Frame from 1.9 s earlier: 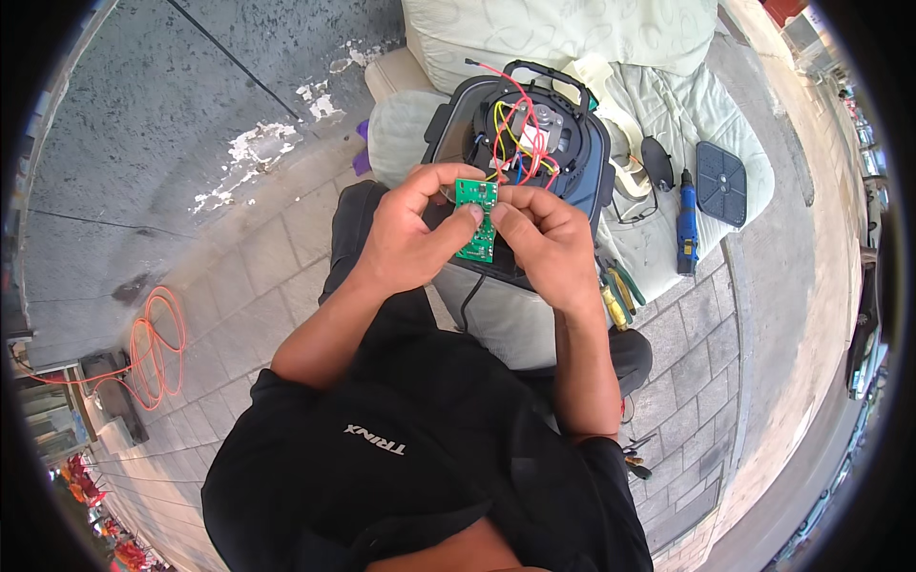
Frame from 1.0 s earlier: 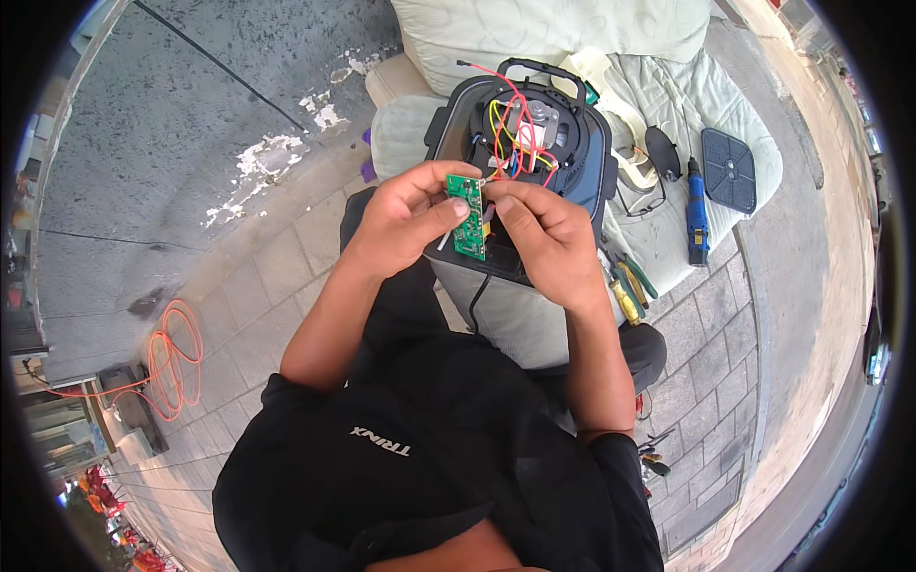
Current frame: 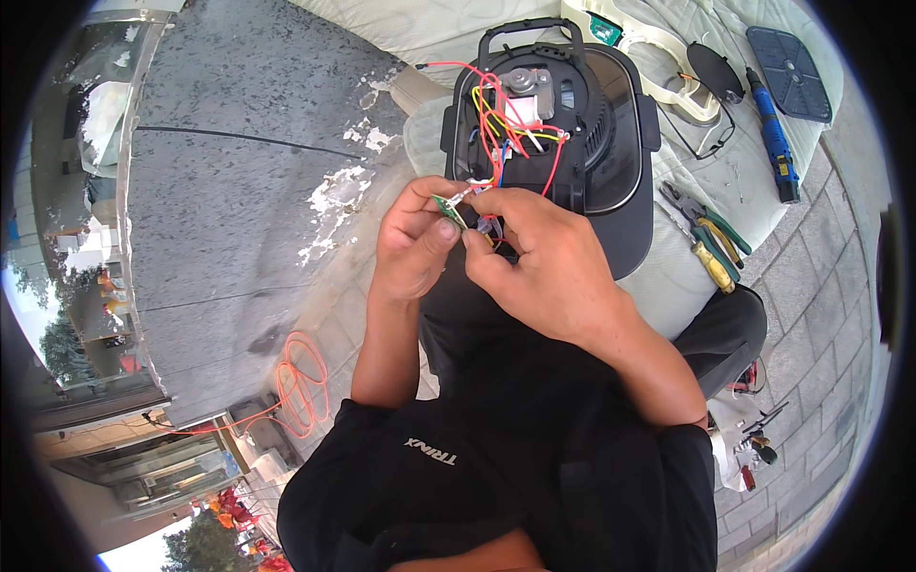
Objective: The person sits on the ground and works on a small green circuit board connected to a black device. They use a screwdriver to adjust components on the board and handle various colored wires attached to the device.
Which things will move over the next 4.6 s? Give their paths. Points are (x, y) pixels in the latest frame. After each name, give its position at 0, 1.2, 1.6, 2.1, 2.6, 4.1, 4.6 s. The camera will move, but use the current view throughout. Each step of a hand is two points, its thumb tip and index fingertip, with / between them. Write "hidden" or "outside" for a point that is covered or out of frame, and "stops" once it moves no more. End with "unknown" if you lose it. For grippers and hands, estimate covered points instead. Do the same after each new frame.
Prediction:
small green circuit board: (452, 216) (464, 226) (481, 223) (494, 216) stops
left hand: (448, 227)/(450, 186) (458, 224)/(461, 190) (471, 217)/(472, 185) (486, 209)/(486, 182) (479, 212)/(487, 181) (473, 202)/(487, 179) (484, 207)/(492, 185)
right hand: (479, 241)/(482, 201) (486, 231)/(484, 197) (502, 217)/(499, 197) (513, 204)/(504, 190) (511, 203)/(503, 189) (507, 201)/(503, 188) (672, 212)/(662, 172)

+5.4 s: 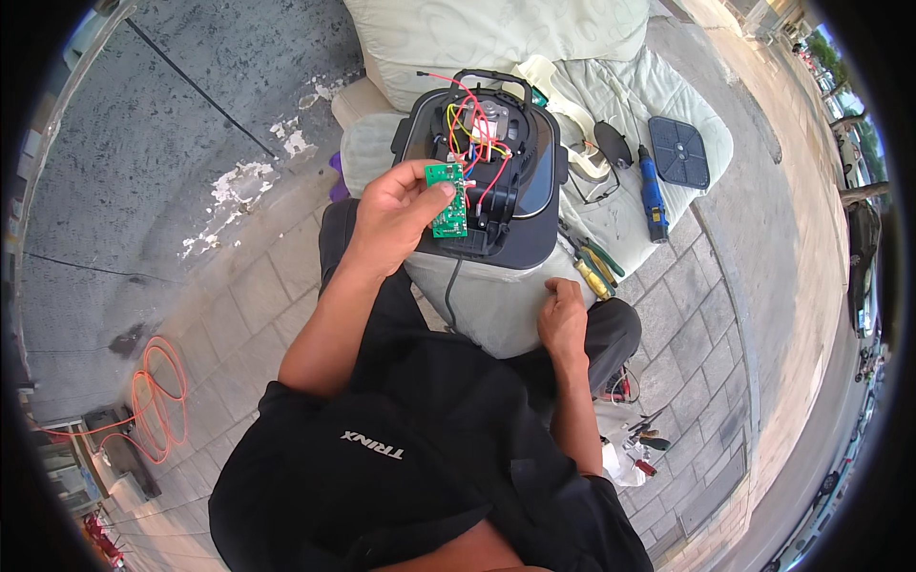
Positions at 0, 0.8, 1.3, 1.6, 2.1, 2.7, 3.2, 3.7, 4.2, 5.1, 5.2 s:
small green circuit board: (447, 202) (441, 201) (436, 201) (434, 198) (426, 185) (425, 194) (428, 197) (421, 196) (418, 200) (406, 198) (404, 198)
tiny electronic component with metal leads: hidden hidden hidden hidden hidden (459, 183) (458, 179) (443, 171) stops
left hand: (448, 188)/(454, 172) (438, 186)/(446, 171) (426, 187)/(437, 171) (429, 182)/(437, 168) (416, 165)/(437, 153) (408, 176)/(433, 158) (411, 176)/(438, 159) (402, 177)/(434, 158) (404, 180)/(432, 160) (394, 181)/(426, 162) (393, 183)/(426, 162)
right hand: (559, 295)/(552, 284) (573, 303)/(568, 291) (557, 311)/(555, 303) (558, 309)/(559, 309) (555, 279)/(555, 276) (470, 180)/(461, 188) (471, 177)/(465, 188) (456, 178)/(458, 180) (463, 180)/(464, 178) (456, 179)/(461, 176) (454, 179)/(460, 175)

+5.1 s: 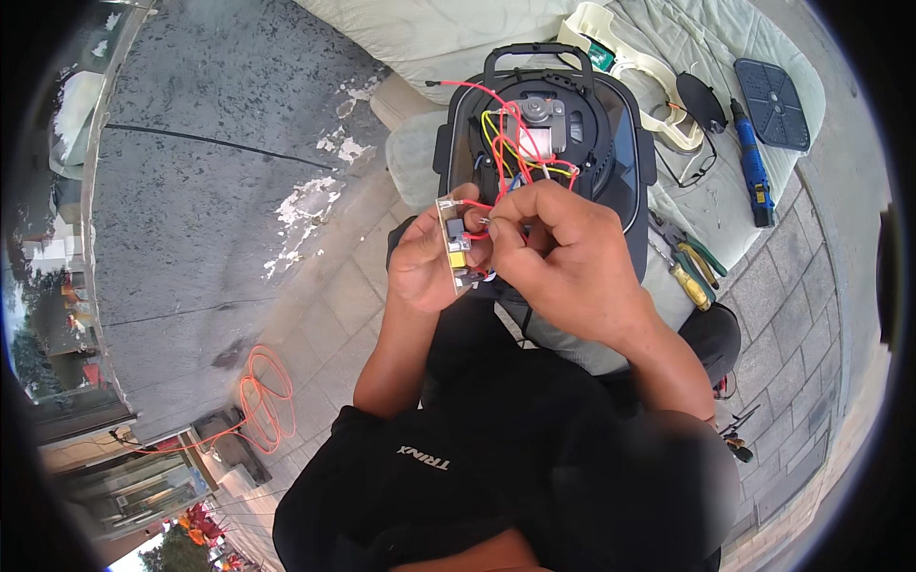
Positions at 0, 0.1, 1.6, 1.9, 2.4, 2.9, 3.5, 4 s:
small green circuit board: (452, 245) (451, 244) (455, 250) (456, 250) (456, 251) (465, 249) (475, 250) (482, 249)
tiny electronic component with metal leads: (485, 222) (484, 222) (524, 228) (534, 217) (532, 217) (524, 219) (490, 224) (495, 225)
left hand: (433, 230)/(472, 190) (433, 232)/(471, 190) (431, 237)/(476, 194) (440, 235)/(475, 195) (432, 237)/(477, 197) (439, 234)/(480, 194) (455, 231)/(477, 200) (465, 233)/(486, 208)
right hand: (503, 232)/(508, 226) (500, 232)/(507, 225) (538, 242)/(544, 230) (547, 227)/(550, 214) (544, 226)/(540, 205) (537, 226)/(530, 205) (506, 227)/(499, 212) (509, 225)/(507, 213)

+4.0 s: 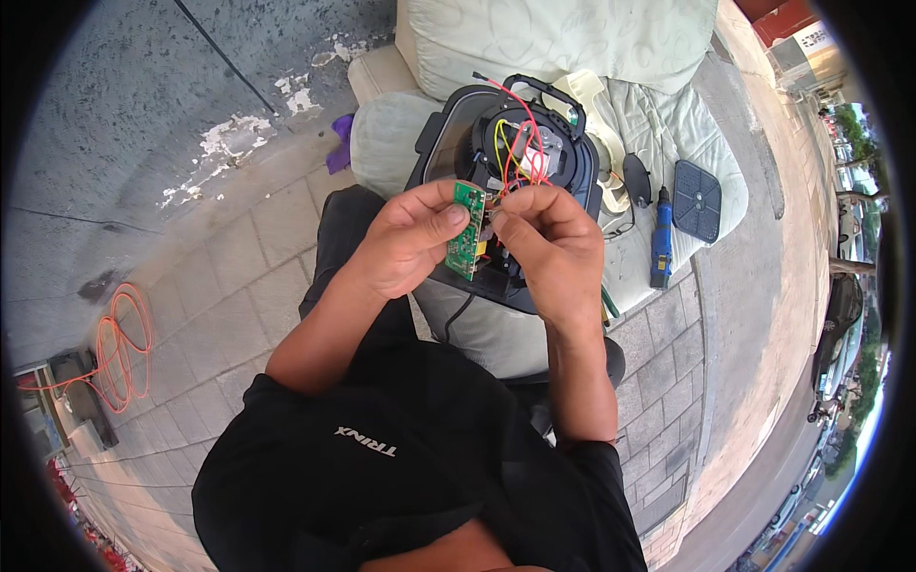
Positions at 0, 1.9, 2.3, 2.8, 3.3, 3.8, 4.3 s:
small green circuit board: (467, 230) (460, 243) (457, 247) (458, 250) (462, 253) (454, 240) (448, 242)
tiny electronic component with metal leads: (491, 213) (490, 214) (488, 220) (484, 227) (488, 228) (483, 218) (468, 215)
left hand: (459, 211)/(481, 197) (456, 235)/(470, 208) (455, 239)/(466, 213) (457, 245)/(464, 221) (465, 252)/(469, 225) (447, 221)/(464, 202) (436, 216)/(453, 201)
right hand: (502, 217)/(506, 207) (502, 224)/(504, 209) (503, 230)/(500, 215) (499, 236)/(496, 224) (506, 237)/(504, 226) (497, 228)/(495, 223) (484, 221)/(482, 225)

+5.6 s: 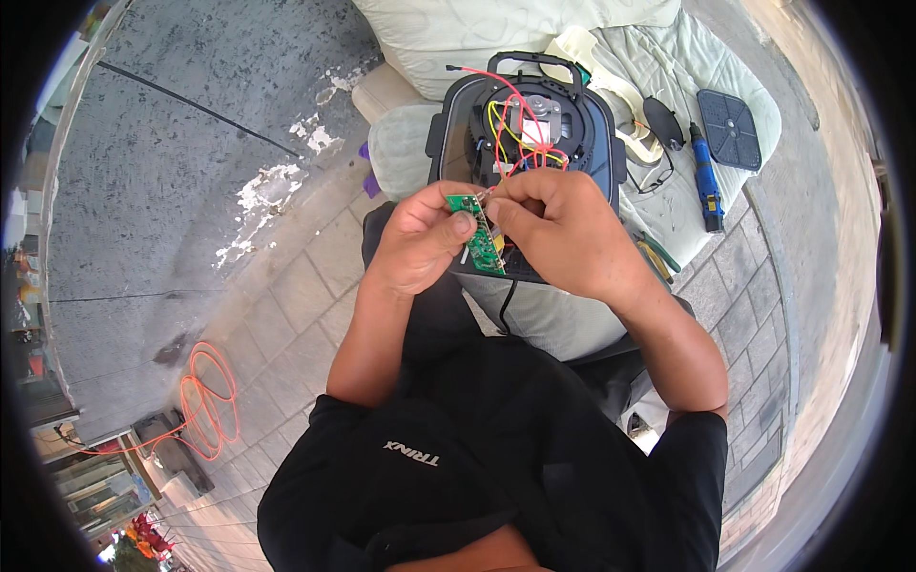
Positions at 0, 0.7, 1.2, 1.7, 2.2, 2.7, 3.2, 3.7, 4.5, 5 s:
small green circuit board: (478, 235) (484, 232) (487, 232) (476, 229) (466, 218) (470, 214) (480, 226) (493, 231) (499, 228) (481, 228)
left hand: (466, 216)/(479, 192) (480, 217)/(489, 192) (481, 217)/(491, 193) (459, 217)/(477, 193) (441, 226)/(459, 208) (446, 225)/(463, 204) (470, 219)/(482, 194) (491, 214)/(498, 194) (502, 207)/(513, 197) (465, 205)/(484, 192)
right hand: (503, 206)/(504, 217) (506, 202)/(514, 218) (511, 204)/(514, 216) (511, 230)/(508, 215) (495, 243)/(495, 203) (498, 238)/(499, 200) (505, 243)/(508, 209) (519, 232)/(515, 207) (525, 223)/(520, 204) (510, 223)/(502, 207)

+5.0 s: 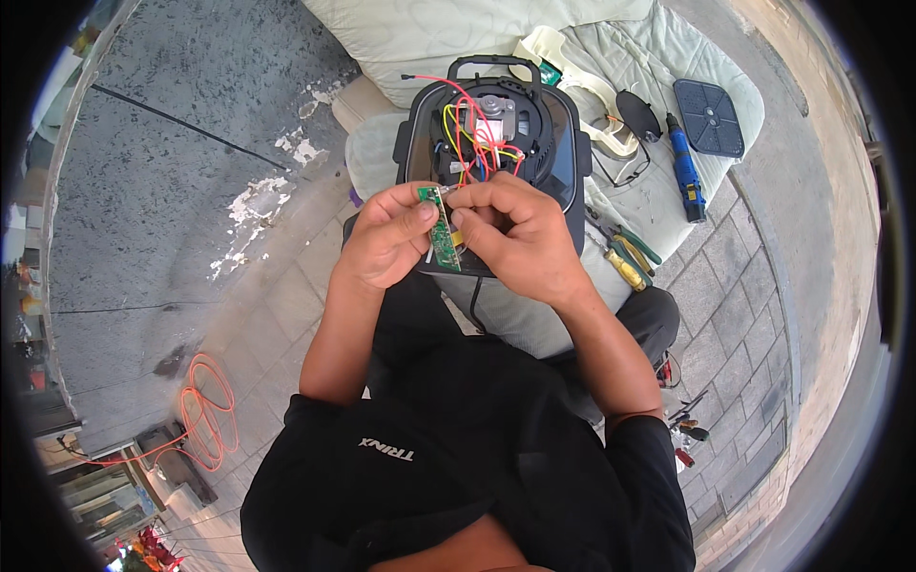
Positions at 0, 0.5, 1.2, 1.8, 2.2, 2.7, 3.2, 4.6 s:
small green circuit board: (439, 227) (434, 229) (442, 226) (432, 223) (433, 219) (443, 220) (482, 250) (482, 250)
left hand: (425, 207)/(444, 193) (414, 209)/(437, 193) (443, 205)/(459, 191) (425, 199)/(442, 183) (423, 198)/(439, 179) (434, 203)/(440, 180) (449, 278)/(437, 243) (503, 332)/(504, 334)
right hand: (465, 220)/(458, 206) (514, 208)/(504, 202) (509, 202)/(475, 200) (504, 244)/(494, 229) (524, 257)/(518, 243) (525, 279)/(520, 264) (533, 295)/(528, 276) (527, 338)/(532, 329)

